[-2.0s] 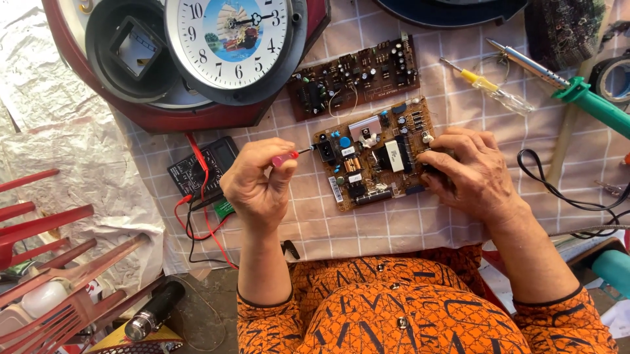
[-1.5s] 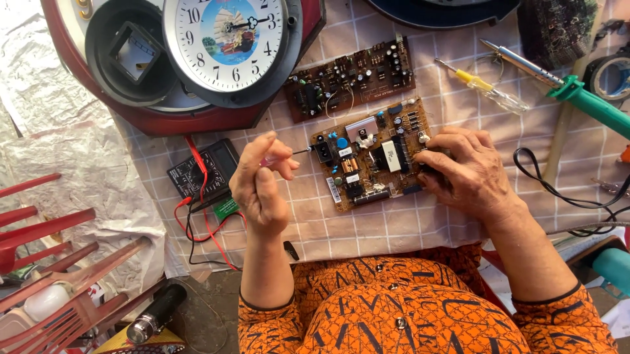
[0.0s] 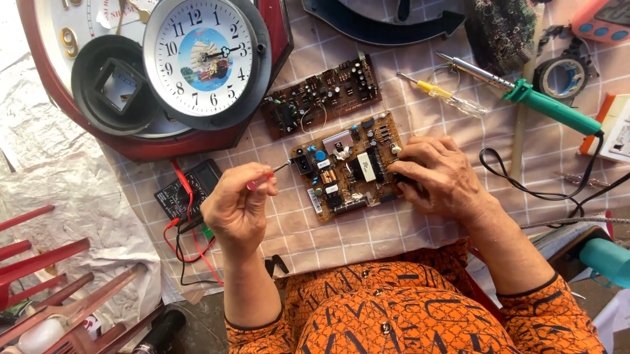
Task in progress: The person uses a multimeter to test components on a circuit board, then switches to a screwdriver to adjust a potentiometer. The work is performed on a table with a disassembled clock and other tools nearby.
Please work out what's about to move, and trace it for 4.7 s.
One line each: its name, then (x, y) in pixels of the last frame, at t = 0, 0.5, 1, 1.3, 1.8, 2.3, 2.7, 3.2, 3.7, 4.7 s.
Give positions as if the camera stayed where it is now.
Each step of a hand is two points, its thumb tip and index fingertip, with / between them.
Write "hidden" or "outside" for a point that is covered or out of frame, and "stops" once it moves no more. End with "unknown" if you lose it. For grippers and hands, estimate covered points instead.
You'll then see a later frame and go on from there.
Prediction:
left hand: (266, 182)/(264, 174) (260, 185)/(266, 160) (278, 179)/(258, 156) (276, 181)/(257, 180) (283, 171)/(283, 150) (292, 164)/(286, 153) (292, 158)/(279, 171) (262, 165)/(262, 177) (313, 189)/(303, 185) (295, 278)/(272, 303)
right hand: (397, 182)/(392, 168) (393, 186)/(390, 171) (392, 184)/(391, 169) (393, 183)/(391, 170) (392, 183)/(392, 169) (393, 183)/(392, 168) (393, 183)/(391, 169) (395, 184)/(392, 169) (397, 189)/(393, 172) (431, 255)/(431, 254)

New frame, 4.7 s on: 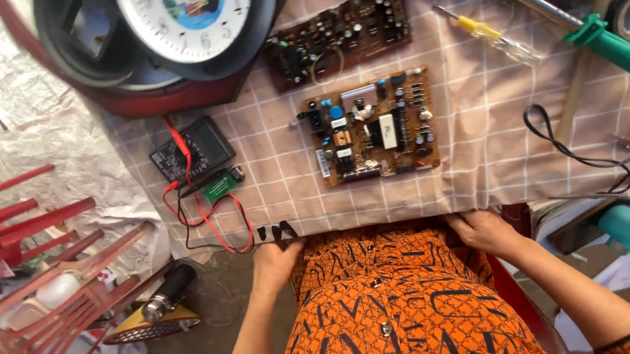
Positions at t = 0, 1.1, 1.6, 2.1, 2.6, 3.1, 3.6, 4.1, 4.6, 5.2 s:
left hand: (305, 240)/(282, 265) (278, 130)/(275, 120) (287, 125)/(289, 120) (294, 126)/(285, 119) (295, 125)/(294, 120) (298, 128)/(293, 126) (293, 129)/(294, 124) (297, 115)/(302, 108) (298, 117)/(301, 111) (283, 123)/(277, 110)
right hand: (448, 220)/(448, 218) (456, 138)/(440, 139) (448, 141)/(433, 141) (450, 140)/(432, 140) (449, 140)/(433, 141) stops

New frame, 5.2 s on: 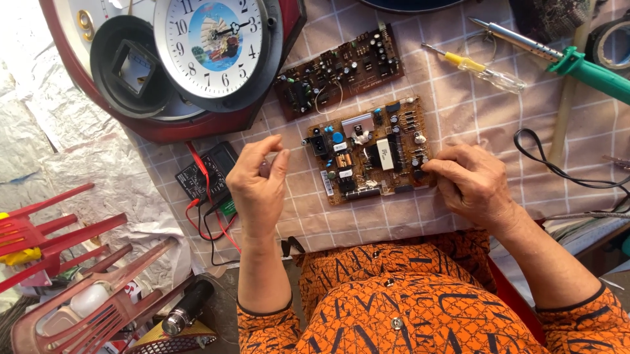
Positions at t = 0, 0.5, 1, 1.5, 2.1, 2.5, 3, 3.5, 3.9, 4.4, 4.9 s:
small screwdriver with pink and red handle: (266, 168) (290, 156) (259, 169) (263, 149) (268, 152) (268, 150) (269, 148) (280, 149) stops
left hand: (287, 151)/(282, 140) (307, 146)/(303, 138) (245, 158)/(215, 123) (247, 147)/(220, 121) (257, 152)/(232, 129) (258, 150)/(233, 127) (270, 150)/(252, 130) (284, 157)/(264, 139) (273, 157)/(272, 143) (277, 156)/(269, 146) (273, 155)/(268, 148)

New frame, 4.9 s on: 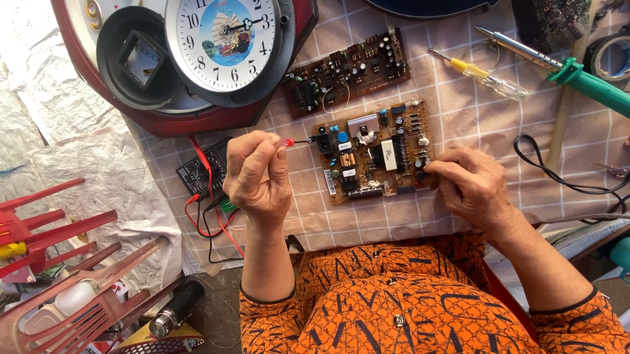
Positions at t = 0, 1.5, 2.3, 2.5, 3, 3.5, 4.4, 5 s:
left hand: (284, 147)/(280, 140) (268, 149)/(259, 141) (276, 148)/(295, 168) (291, 147)/(273, 161) (278, 147)/(274, 145) (288, 143)/(281, 140) (285, 146)/(277, 136) (296, 144)/(280, 139)
right hand: (438, 166)/(429, 170) (438, 168)/(428, 171) (440, 167)/(430, 171) (440, 167)/(428, 171) (439, 168)/(428, 170) (438, 167)/(428, 171) (439, 167)/(429, 170) (433, 179)/(420, 176)

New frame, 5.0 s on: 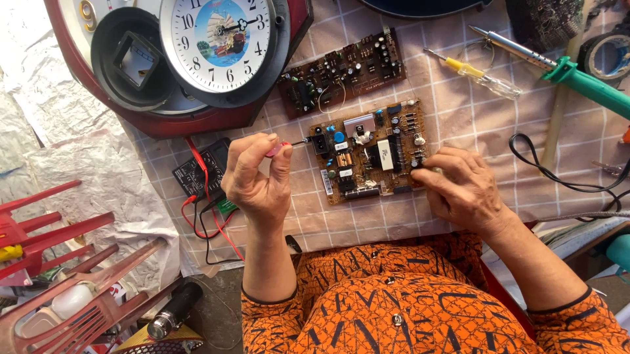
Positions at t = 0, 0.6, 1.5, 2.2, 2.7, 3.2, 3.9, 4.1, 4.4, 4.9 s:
small screwdriver with pink and red handle: (283, 147) (279, 143) (277, 148) (277, 151) (283, 151) (274, 151) (286, 155) (280, 154) (277, 154) (284, 159)
left hand: (291, 144)/(275, 139) (285, 140)/(275, 131) (278, 147)/(266, 137) (279, 152)/(255, 140) (283, 155)/(280, 143) (276, 157)/(267, 140) (287, 162)/(279, 129) (277, 159)/(270, 149) (279, 156)/(275, 145) (295, 164)/(305, 151)
right hand: (428, 178)/(416, 175) (423, 175)/(417, 158) (426, 170)/(416, 158) (426, 168)/(416, 159) (426, 167)/(417, 159) stops

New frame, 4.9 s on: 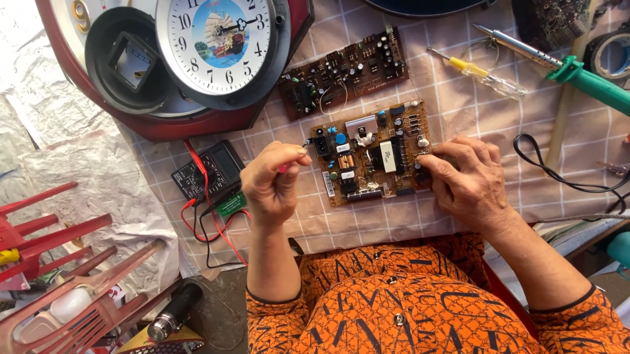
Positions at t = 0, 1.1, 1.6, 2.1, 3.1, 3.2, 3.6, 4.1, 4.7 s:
small screwdriver with pink and red handle: (287, 164) (285, 158) (284, 158) (275, 160) (288, 152) (291, 154) (270, 180) hidden hidden
left hand: (299, 169)/(308, 155) (289, 164)/(283, 148) (286, 161)/(278, 151) (267, 170)/(276, 145) (288, 166)/(290, 159) (284, 165)/(288, 158) (246, 158)/(249, 143) (310, 149)/(314, 140) (314, 143)/(313, 137)
right hand: (435, 166)/(420, 158) (432, 167)/(422, 160) (431, 167)/(420, 159) (433, 167)/(420, 161) (433, 167)/(421, 160) (434, 167)/(422, 160) (433, 169)/(423, 161) (437, 171)/(429, 162) (451, 168)/(440, 162)

